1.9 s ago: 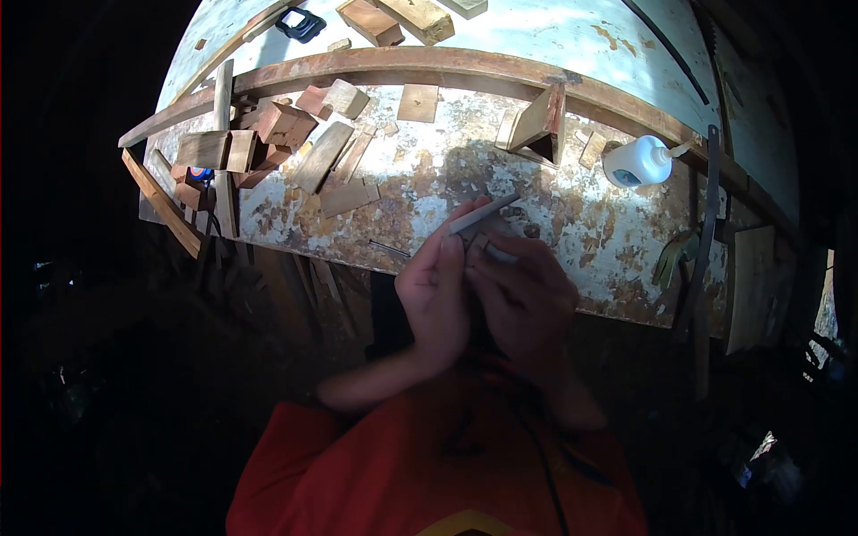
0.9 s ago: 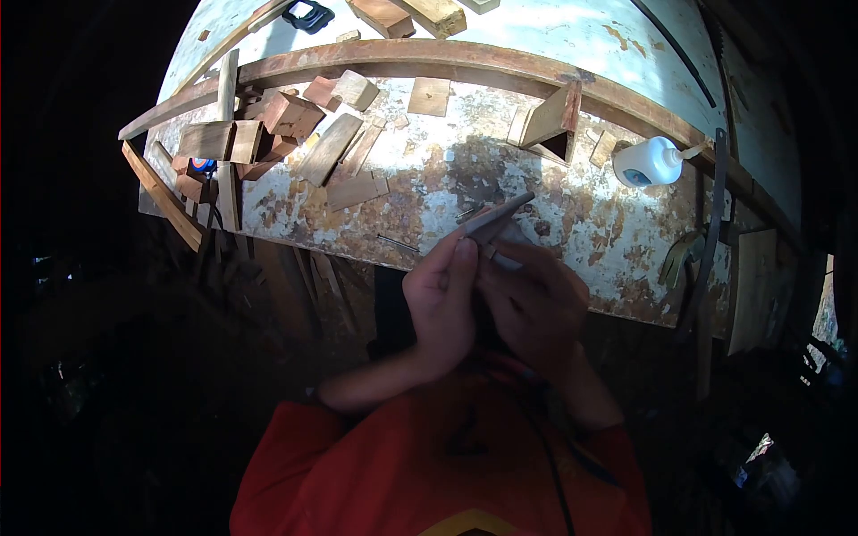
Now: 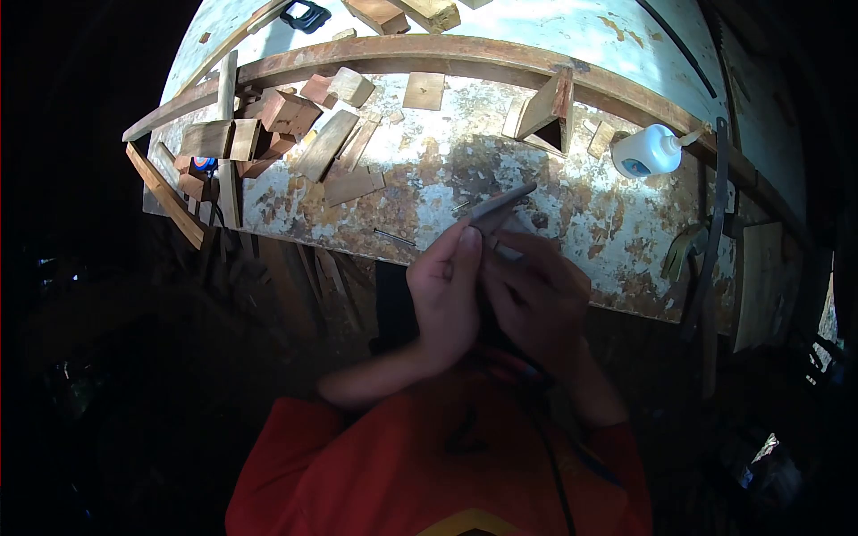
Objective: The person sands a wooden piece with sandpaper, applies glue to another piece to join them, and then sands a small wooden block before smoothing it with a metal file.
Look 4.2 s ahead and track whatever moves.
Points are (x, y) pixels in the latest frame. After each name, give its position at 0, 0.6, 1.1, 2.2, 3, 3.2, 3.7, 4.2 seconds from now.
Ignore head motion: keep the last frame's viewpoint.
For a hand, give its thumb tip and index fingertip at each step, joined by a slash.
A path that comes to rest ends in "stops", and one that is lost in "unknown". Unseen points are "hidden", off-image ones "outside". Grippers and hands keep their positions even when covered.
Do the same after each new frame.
left hand: (471, 233)/(495, 233) (465, 229)/(486, 244) (468, 228)/(492, 228) (467, 221)/(492, 214) (465, 218)/(492, 231) (464, 217)/(489, 227) (459, 221)/(486, 214) (461, 219)/(489, 222)
right hand: (492, 263)/(498, 255) (492, 264)/(495, 250) (497, 257)/(500, 245) (491, 260)/(492, 245) (498, 255)/(499, 244) (491, 255)/(492, 242) (494, 250)/(493, 239) (497, 246)/(496, 235)

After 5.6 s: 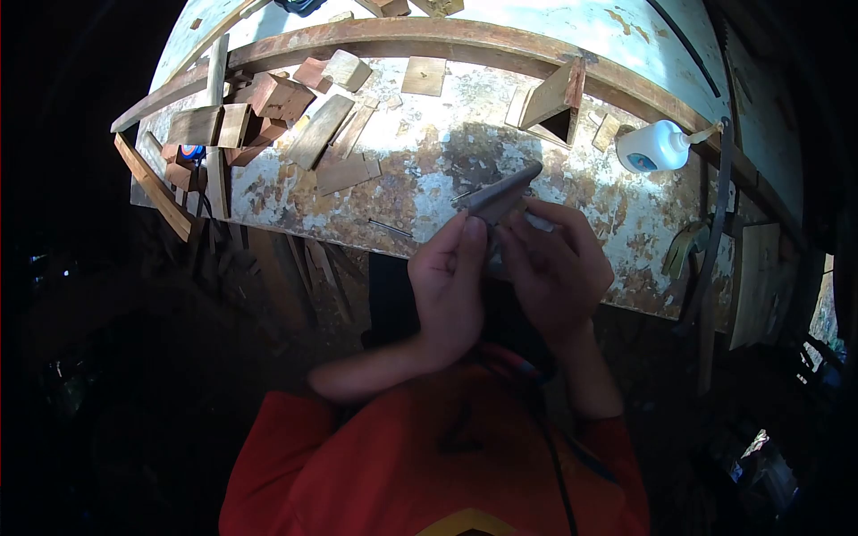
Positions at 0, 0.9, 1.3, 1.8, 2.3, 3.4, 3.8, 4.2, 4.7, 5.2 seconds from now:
gray sandpaper sheet: (499, 204) (483, 203) (481, 196) (485, 200) (481, 198) (498, 208) (496, 209) (495, 197) (488, 181) (484, 185)
small wooden block: hidden (507, 200) (508, 201) (510, 204) (508, 195) hidden hidden hidden (513, 180) hidden
left hand: (472, 217)/(489, 249) (452, 223)/(475, 236) (455, 213)/(481, 223) (456, 222)/(482, 234) (449, 220)/(476, 224) (468, 223)/(498, 209) (471, 222)/(498, 219) (466, 209)/(496, 212) (455, 194)/(490, 201) (451, 201)/(485, 204)
right hand: (498, 240)/(506, 226) (488, 239)/(494, 223) (484, 245)/(494, 233) (491, 240)/(498, 223) (487, 230)/(496, 216) (490, 255)/(495, 243) (500, 244)/(506, 230) (501, 229)/(508, 215) (494, 213)/(501, 198) (500, 215)/(505, 203)

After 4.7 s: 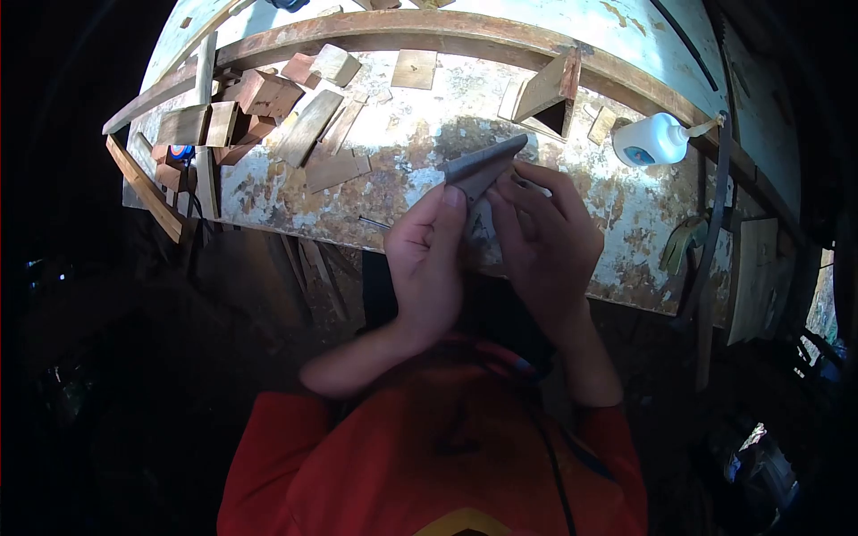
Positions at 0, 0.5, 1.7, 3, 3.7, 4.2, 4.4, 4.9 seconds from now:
gray sandpaper sheet: (480, 176) (475, 180) (479, 176) (486, 186) (489, 193) (488, 191) (494, 195) (482, 182)
small wooden block: (507, 174) hidden hidden (502, 197) (506, 202) hidden hidden hidden
left hand: (446, 190)/(482, 196) (442, 197)/(478, 200) (445, 194)/(482, 187) (456, 198)/(490, 201) (463, 205)/(490, 226) (463, 207)/(491, 228) (461, 208)/(493, 209) (452, 199)/(486, 192)
right hand: (487, 209)/(494, 193) (493, 210)/(498, 198) (483, 224)/(486, 213) (492, 234)/(492, 220) (494, 234)/(498, 222) (493, 237)/(495, 225) (492, 243)/(494, 229) (474, 240)/(481, 227)

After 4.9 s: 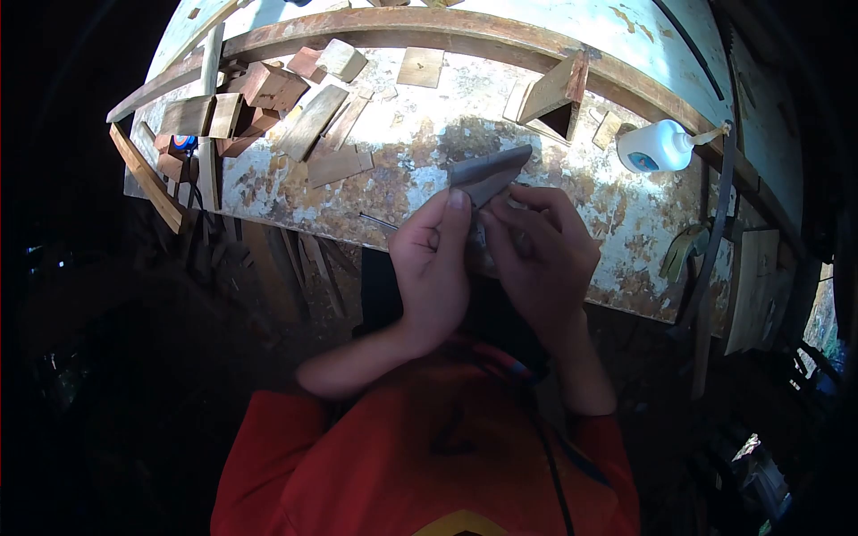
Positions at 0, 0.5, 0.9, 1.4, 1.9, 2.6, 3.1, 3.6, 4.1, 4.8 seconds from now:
gray sandpaper sheet: (485, 182) (466, 173) (445, 159) stops
small wooden block: hidden (550, 177) (559, 209) (527, 217) (506, 204) (528, 232) (523, 227) (524, 255) (523, 237) (512, 236)
left hand: (454, 198)/(489, 193) (465, 187)/(452, 135) (530, 227)/(540, 181) (505, 220)/(522, 180) (506, 224)/(520, 174) (505, 245)/(518, 207) (511, 246)/(513, 200) (505, 241)/(530, 225) (506, 246)/(513, 214) (500, 229)/(509, 232)
right hand: (475, 240)/(482, 228) (556, 197)/(559, 175) (591, 212)/(553, 201) (533, 232)/(541, 208) (507, 240)/(526, 215) (507, 245)/(531, 205) (526, 241)/(541, 226) (510, 275)/(535, 218) (512, 257)/(529, 228) (507, 259)/(524, 219)

